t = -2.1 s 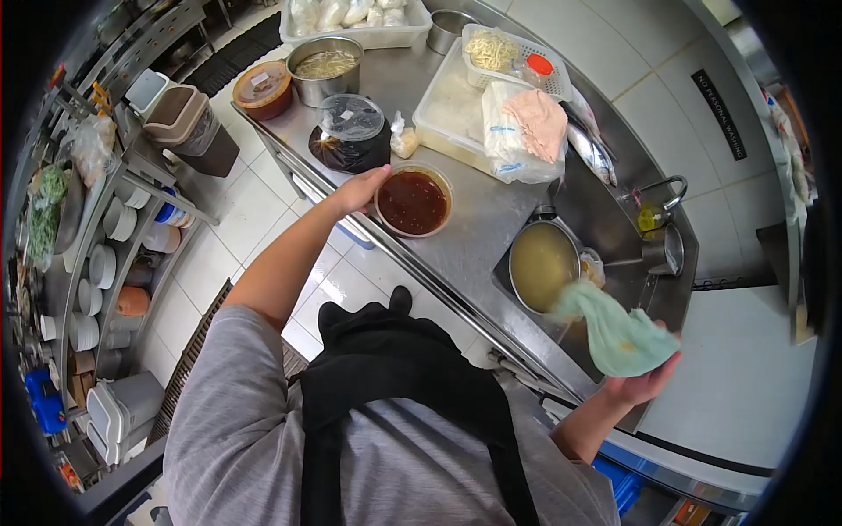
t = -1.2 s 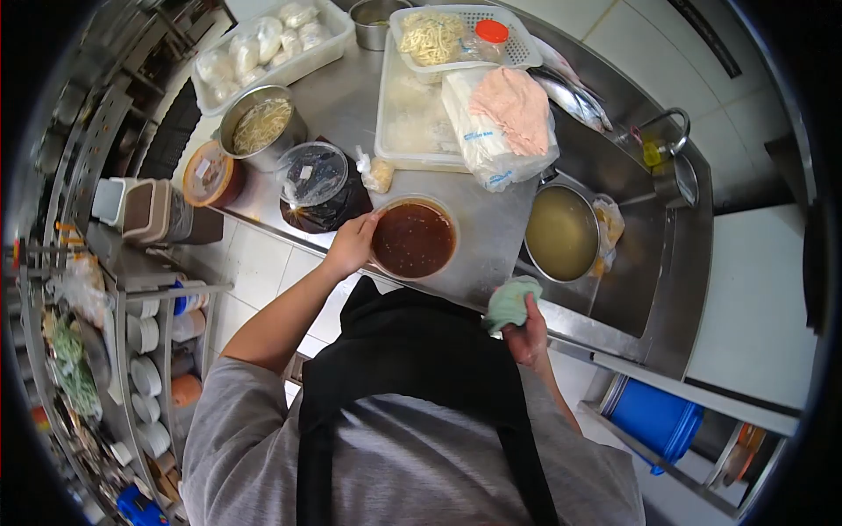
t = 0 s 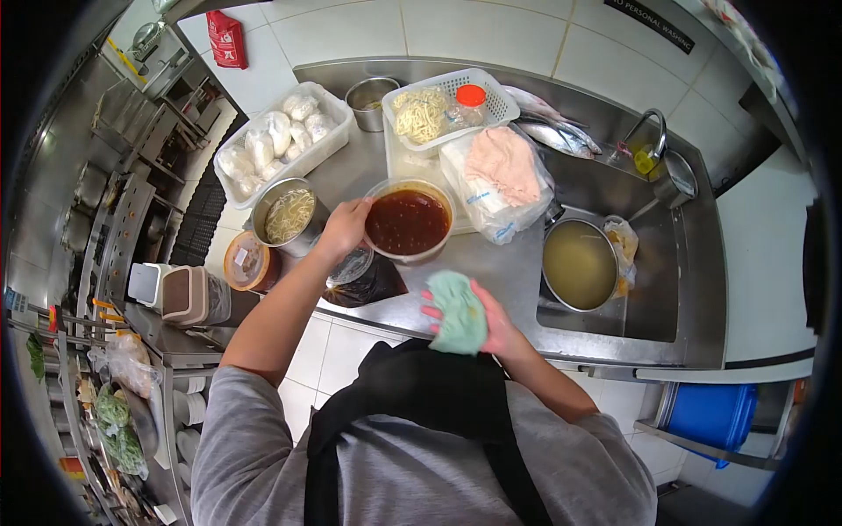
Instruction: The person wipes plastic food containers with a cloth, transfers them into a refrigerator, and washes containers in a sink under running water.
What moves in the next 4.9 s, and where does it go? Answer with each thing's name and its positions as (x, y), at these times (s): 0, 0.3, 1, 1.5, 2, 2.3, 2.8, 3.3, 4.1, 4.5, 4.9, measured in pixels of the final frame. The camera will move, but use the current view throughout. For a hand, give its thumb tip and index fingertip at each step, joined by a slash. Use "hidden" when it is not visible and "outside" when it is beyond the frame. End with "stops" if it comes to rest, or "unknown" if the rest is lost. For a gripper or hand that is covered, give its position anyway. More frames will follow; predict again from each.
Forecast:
green cloth: (457, 313) (529, 323) (515, 326) (511, 259) (438, 174) (439, 174) (423, 202) (392, 287) (478, 512) outside outside
clear round tub of dark chili sauce: (408, 222) (423, 187) (415, 195) (415, 195) (421, 192) (417, 192) (390, 225) (319, 334) outside outside outside
clear round lid with white label: (350, 264) (350, 264) (327, 249) (420, 187) (419, 182) (415, 182) (388, 217) (310, 324) outside outside outside
left hand: (368, 198)/(380, 208) (386, 172)/(388, 177) (308, 259)/(306, 259) (376, 163)/(383, 166) (385, 161)/(390, 151) (389, 162)/(401, 156) (361, 216)/(367, 200) (283, 337)/(280, 306) outside outside unknown
right hand: (475, 277)/(435, 283) (548, 295)/(518, 290) (536, 294)/(517, 297) (521, 235)/(520, 223) (438, 180)/(451, 155) (439, 181)/(453, 157) (419, 205)/(428, 179) (333, 339)/(315, 336) outside outside outside

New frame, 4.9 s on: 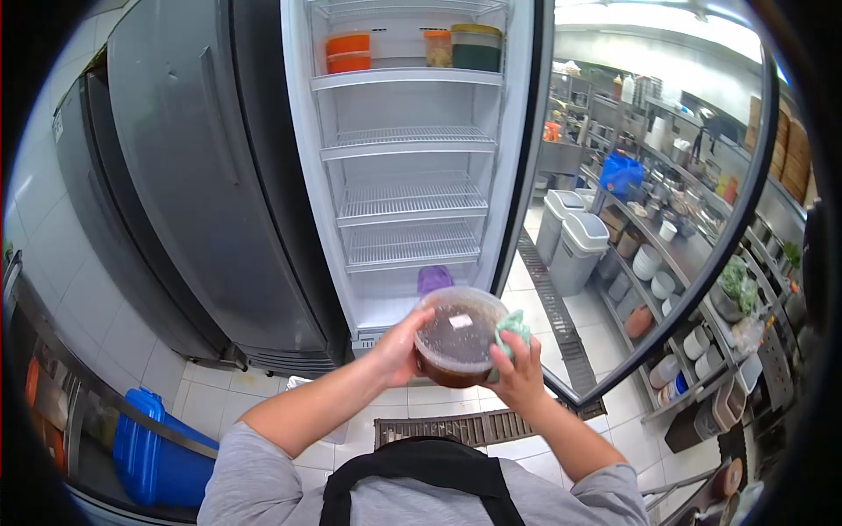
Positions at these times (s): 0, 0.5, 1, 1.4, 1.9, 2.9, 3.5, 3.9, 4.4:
green cloth: (510, 333) (474, 125) (425, 62) (415, 56) (401, 57) (374, 57) (381, 44) (631, 287) outside
clear round tub of dark chili sauce: (459, 345) (430, 81) (394, 29) (389, 43) (375, 47) (347, 60) (346, 64) (346, 64) hidden
clear round lid with white label: (462, 326) (428, 56) (393, 12) (386, 30) (372, 33) (343, 44) (344, 51) (344, 51) hidden
left hand: (431, 309)/(445, 306) (360, 218)/(340, 188) (331, 399)/(313, 395) (314, 317)/(301, 313) (319, 293)/(309, 291) (326, 288)/(319, 287) (340, 296)/(336, 294) (378, 341)/(377, 338) (511, 404)/(514, 402)
right hand: (480, 380)/(490, 351) (457, 111)/(463, 54) (411, 44)/(412, 9) (403, 54)/(396, 24) (387, 60)/(385, 28) (362, 71)/(354, 39) (386, 37)/(363, 21) (595, 253)/(620, 228) (507, 524)/outside

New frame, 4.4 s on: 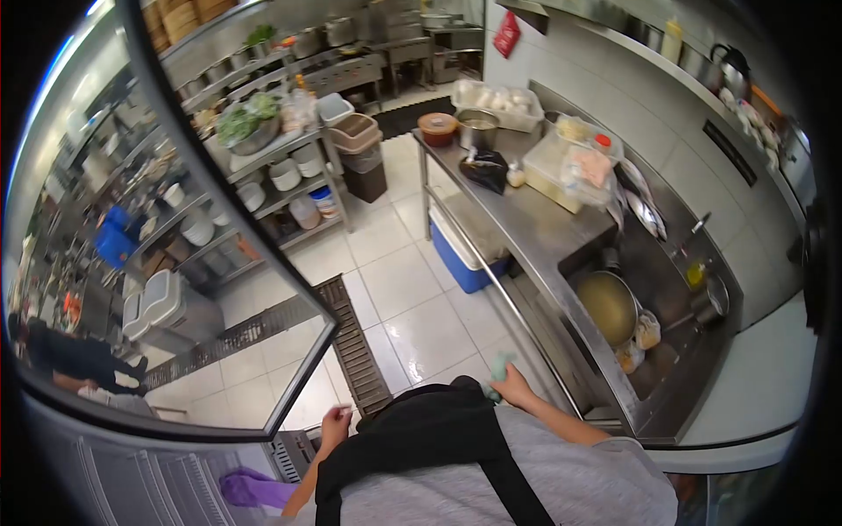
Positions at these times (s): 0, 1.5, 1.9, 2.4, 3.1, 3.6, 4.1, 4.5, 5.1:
green cloth: (500, 371) (556, 159) stops
orange-stained tub of red sauce: (437, 130) (438, 125) (437, 120) (436, 114) (500, 152) (541, 202) stops
clear round labeled lid of the orange tub: (437, 122) (442, 103) (437, 94) (440, 86) (507, 105) (558, 157) (555, 151) (549, 146) (548, 146)
left hand: (351, 412)/(348, 408) (423, 120)/(424, 124) (420, 122)/(424, 120) (418, 118)/(424, 117) (485, 153)/(496, 159) (526, 192)/(532, 195) (542, 188)/(549, 194) stops
right hand: (489, 383)/(493, 368) (560, 134)/(569, 131) (452, 137)/(460, 140) (438, 130)/(451, 128) (517, 172)/(522, 173) (559, 219)/(560, 219) (559, 206)/(556, 206) (561, 205)/(560, 205) (567, 206)/(568, 208)

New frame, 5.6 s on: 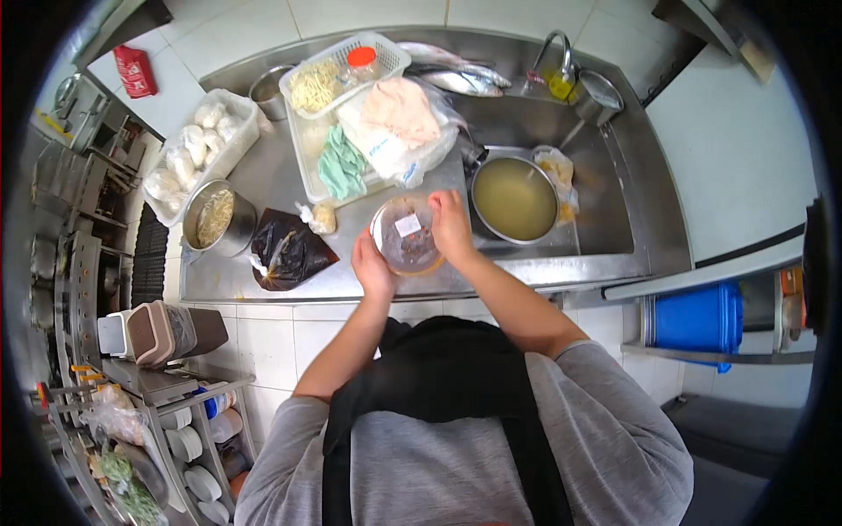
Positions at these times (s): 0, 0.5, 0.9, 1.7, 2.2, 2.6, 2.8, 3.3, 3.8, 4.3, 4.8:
clear round labeled lid of the orange tub: (408, 233) (416, 228) (415, 232) (470, 220) (517, 201) (527, 196) (532, 199) (551, 157) (564, 172) (560, 178) (555, 179)
soapy scouring sponge: hidden hidden hidden (607, 95) (607, 95) (607, 95) (607, 95) (602, 81) (564, 156) (549, 158) (567, 197)
left hand: (365, 230)/(378, 223) (378, 219)/(373, 214) (371, 227)/(368, 217) (421, 255)/(401, 239) (526, 219)/(524, 209) (521, 179)/(520, 195) (523, 186)/(521, 186) (547, 147)/(540, 139) (554, 156)/(554, 157) (551, 157)/(553, 162) (531, 154)/(532, 162)
right hand: (432, 202)/(433, 200) (445, 206)/(445, 203) (448, 224)/(448, 207) (503, 218)/(501, 205) (522, 214)/(522, 208) (534, 200)/(532, 193) (573, 138)/(572, 130) (593, 89)/(595, 81) (555, 160)/(557, 159) (553, 155)/(556, 148) (566, 191)/(567, 182)

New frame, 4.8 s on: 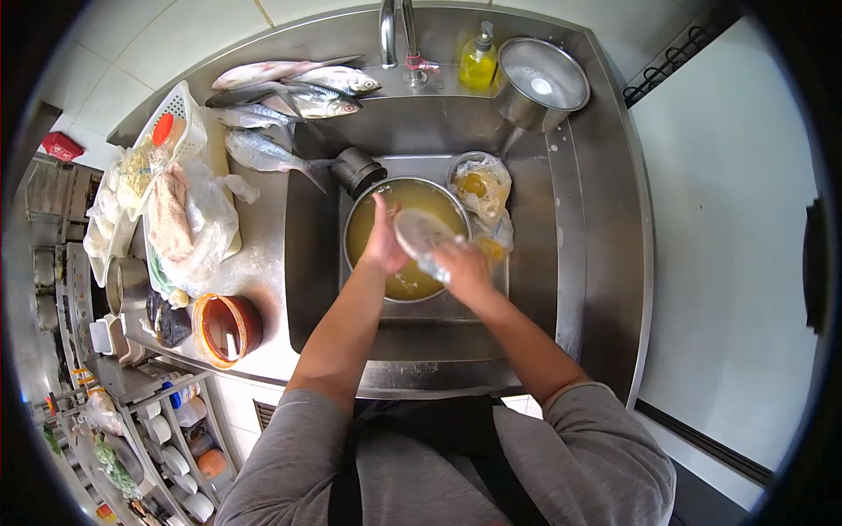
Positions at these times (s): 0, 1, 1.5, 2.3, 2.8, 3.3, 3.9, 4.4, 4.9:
clear round labeled lid of the orange tub: (425, 238) (425, 211) (403, 176) (412, 167) (423, 173) (389, 165) (396, 139) (424, 152) (379, 164)
soapy scouring sponge: (441, 267) (501, 155) (558, 96) stops
left hand: (388, 201)/(406, 204) (394, 195)/(408, 185) (377, 161)/(379, 160) (386, 143)/(389, 139) (404, 133)/(418, 145) (366, 157)/(364, 155) (377, 147)/(374, 144) (408, 125)/(416, 122) (344, 165)/(347, 168)
right hand: (434, 263)/(437, 249) (492, 159)/(505, 144) (445, 118)/(437, 88) (381, 121)/(384, 122) (412, 193)/(411, 171) (386, 129)/(386, 128) (413, 126)/(418, 109) (438, 169)/(440, 142) (371, 137)/(371, 136)

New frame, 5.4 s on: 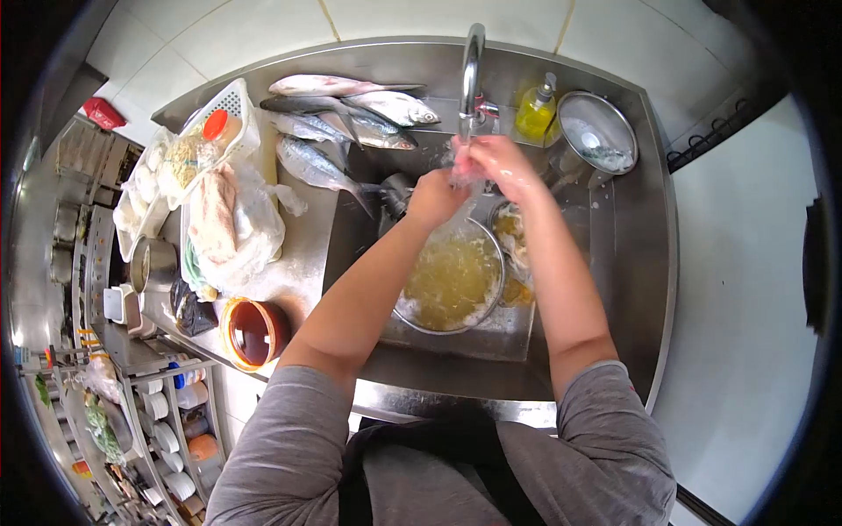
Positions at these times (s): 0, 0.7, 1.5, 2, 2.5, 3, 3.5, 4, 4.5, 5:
clear round labeled lid of the orange tub: (460, 195) (438, 316) (458, 343) (307, 399) (177, 342) (182, 313) stops
pink cloth: (213, 213) (213, 213) (213, 213) (213, 213) (207, 210) (258, 240) (285, 282) (262, 288) (279, 290) (309, 362)
left hand: (467, 191)/(457, 185) (424, 306)/(424, 298) (300, 462)/(288, 444) (268, 466)/(250, 446) (173, 357)/(174, 351) (181, 330)/(176, 320) (226, 308)/(232, 301) (233, 301)/(236, 297) (235, 304)/(236, 301) (235, 306)/(236, 304)
right hand: (457, 149)/(450, 154) (455, 307)/(452, 277) (461, 369)/(474, 357) (308, 428)/(312, 412) (187, 252)/(188, 234) (203, 283)/(216, 254) (260, 298)/(268, 294) (236, 305)/(239, 297) (254, 307)/(255, 299) (278, 353)/(288, 349)

